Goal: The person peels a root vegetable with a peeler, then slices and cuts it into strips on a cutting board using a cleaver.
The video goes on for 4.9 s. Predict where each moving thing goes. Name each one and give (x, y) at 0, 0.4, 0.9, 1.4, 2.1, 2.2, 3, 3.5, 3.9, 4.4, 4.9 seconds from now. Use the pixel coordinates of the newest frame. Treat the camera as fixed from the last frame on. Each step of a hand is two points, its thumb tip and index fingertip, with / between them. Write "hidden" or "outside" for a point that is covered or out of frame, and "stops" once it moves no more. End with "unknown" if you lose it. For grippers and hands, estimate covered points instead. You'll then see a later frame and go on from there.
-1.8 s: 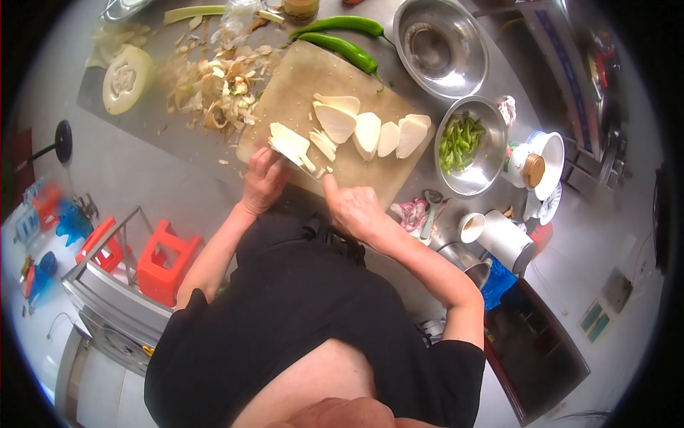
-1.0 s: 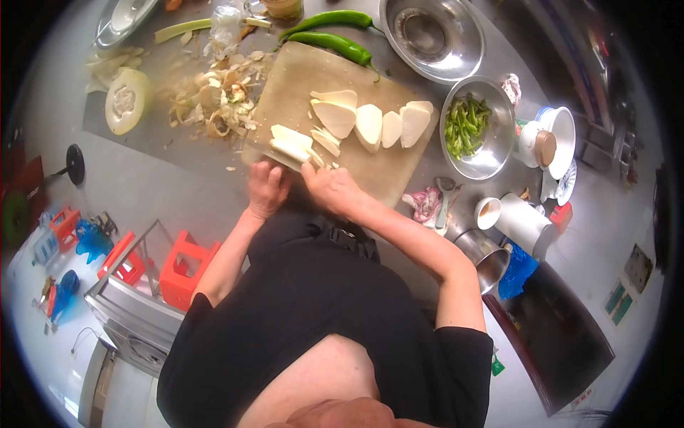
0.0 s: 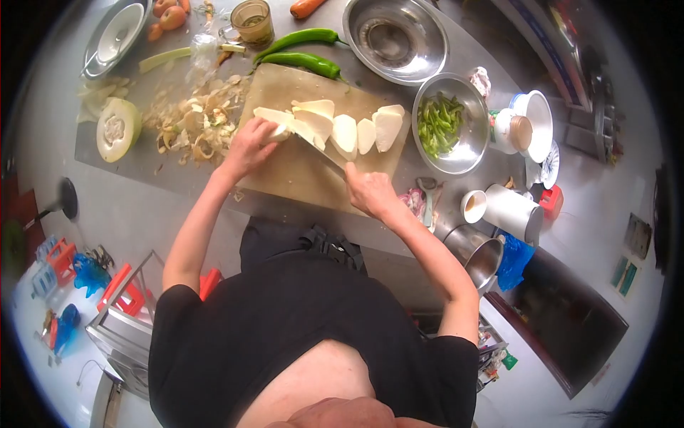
cleaver with red handle: (323, 154) (321, 166) (317, 179) (296, 171) (284, 166) (284, 163) (279, 169) (270, 162) (320, 131) (353, 170) (343, 175)
small white root vegetable piece: (275, 132) (299, 170) (283, 165) (291, 169) (293, 166) (291, 164) (295, 164) (297, 162) (309, 156) (312, 160) (304, 158)
left hand: (273, 146)/(274, 128) (296, 187)/(302, 168) (290, 185)/(294, 172) (293, 183)/(296, 173) (291, 185)/(290, 177) (291, 186)/(292, 176) (289, 186)/(286, 179) (285, 188)/(284, 181) (306, 171)/(305, 131) (310, 177)/(312, 142) (309, 176)/(302, 148)
right hand: (354, 184)/(356, 177) (354, 198)/(355, 189) (356, 212)/(354, 201) (337, 203)/(336, 193) (323, 195)/(320, 183) (320, 191)/(317, 178) (314, 195)/(309, 181) (306, 191)/(304, 181) (344, 167)/(349, 163) (378, 204)/(380, 198) (357, 198)/(362, 188)

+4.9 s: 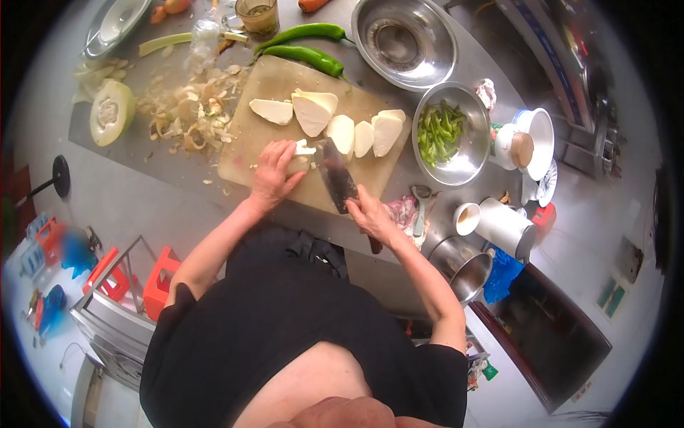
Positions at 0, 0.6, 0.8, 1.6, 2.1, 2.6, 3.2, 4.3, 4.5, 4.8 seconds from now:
cleaver with red handle: (337, 178) (337, 180) (326, 173) (438, 84) (417, 67) (362, 180) (337, 158) (263, 134) (266, 147) (280, 139)
small white root vegetable piece: (298, 156) (296, 150) (296, 151) (401, 30) (398, 36) stops
oval white root vegetable slice: (271, 110) (271, 110) (271, 110) (271, 110) (271, 110) (281, 112) (276, 137) (280, 145) stops
left hand: (302, 175)/(296, 146) (304, 168)/(292, 141) (307, 163)/(295, 137) (419, 41)/(415, 26) (417, 122)/(454, 93) (297, 88)/(304, 65) (273, 149)/(282, 127) (293, 169)/(291, 159) stops
right hand: (349, 202)/(355, 193) (349, 205)/(346, 191) (333, 199)/(331, 187) (431, 113)/(433, 108) (434, 120)/(444, 110) (384, 201)/(388, 193) (372, 181)/(376, 176) (304, 157)/(302, 148) (310, 167)/(308, 158) (315, 161)/(312, 153)

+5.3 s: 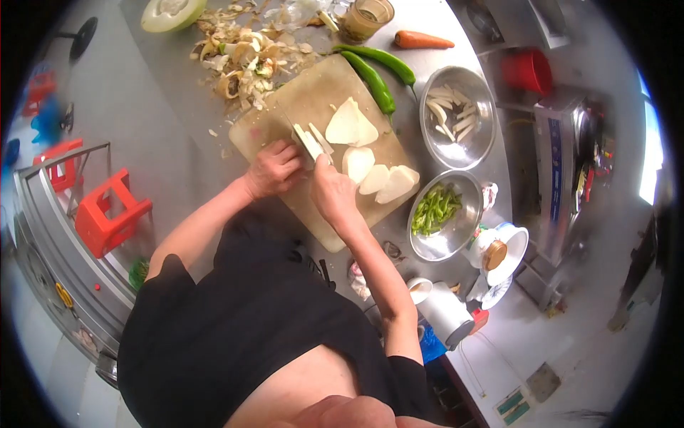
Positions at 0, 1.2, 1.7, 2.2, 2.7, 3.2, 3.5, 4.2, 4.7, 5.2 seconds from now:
cleaver with red handle: (305, 147) (308, 117) (354, 173) (337, 183) (317, 180) (389, 175) (472, 184) (378, 177) (316, 174) (298, 144)
oval white root vegetable slice: (309, 142) (307, 152) (315, 156) (309, 151) (307, 146) (428, 124) (464, 119) hidden hidden hidden
broad triangular white root vegetable slice: (342, 124) (342, 124) (342, 124) (342, 124) (342, 124) (342, 124) (342, 124) (319, 143) (296, 158) (295, 158)
left hand: (299, 172)/(301, 164) (297, 162)/(306, 151) (299, 168)/(315, 152) (302, 164)/(309, 139) (313, 154)/(309, 132) (435, 139)/(434, 110) (473, 123)/(473, 110) (307, 147)/(326, 131) (294, 180)/(307, 170) (297, 183)/(304, 174)
right hand: (321, 175)/(324, 167) (329, 164)/(336, 158) (366, 209)/(375, 208) (347, 220)/(355, 218) (315, 206)/(313, 200) (381, 179)/(383, 173) (450, 206)/(451, 202) (373, 221)/(379, 214) (339, 225)/(344, 211) (321, 192)/(324, 182)

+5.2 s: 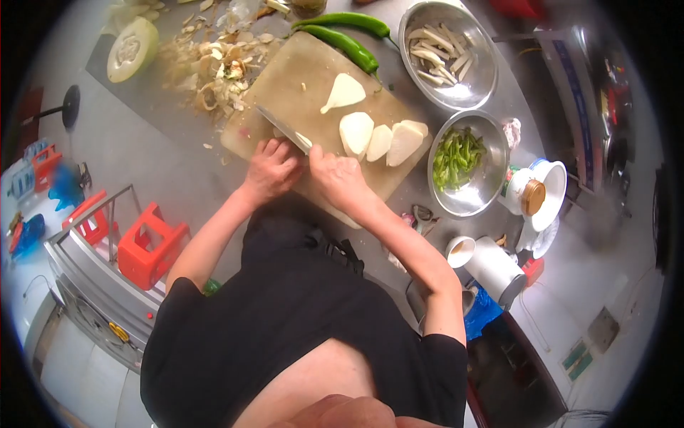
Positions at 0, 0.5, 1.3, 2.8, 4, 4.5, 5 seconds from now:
cleaver with red handle: (284, 131) (288, 141) (290, 138) (286, 140) (284, 147) (288, 149) (310, 126)
broad triangular white root vegetable slice: (289, 144) (291, 149) (299, 143) (302, 135) (301, 136) (303, 135) (308, 140)
left hand: (297, 169)/(300, 158) (297, 168)/(294, 158) (297, 166)/(295, 150) (294, 165)/(297, 153) (288, 170)/(291, 163) (289, 167)/(292, 162) (306, 155)/(309, 128)
right hand: (323, 171)/(322, 160) (327, 186)/(326, 175) (330, 182)/(329, 171) (327, 182)/(327, 171) (320, 184)/(320, 173) (325, 186)/(324, 176) (349, 161)/(357, 159)

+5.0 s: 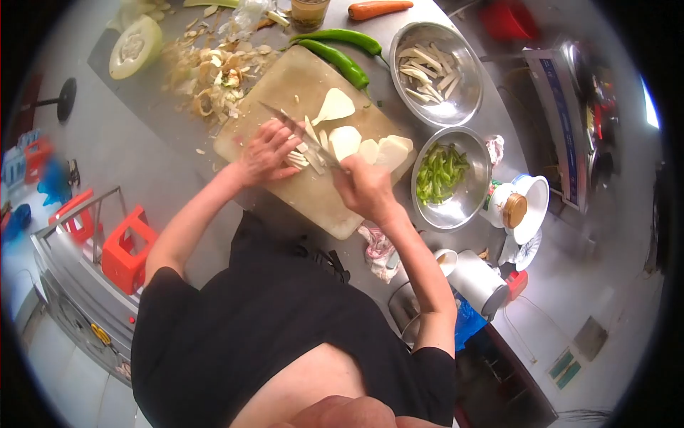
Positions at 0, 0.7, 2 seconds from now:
cleaver with red handle: (302, 136) (347, 152) (348, 192)
broad triangular white root vegetable slice: (298, 150) (289, 146) (273, 150)
left hand: (296, 165)/(300, 139) (289, 154)/(298, 138) (272, 161)/(274, 146)
right hand: (337, 171)/(345, 169) (357, 189)/(365, 186) (364, 217)/(369, 217)

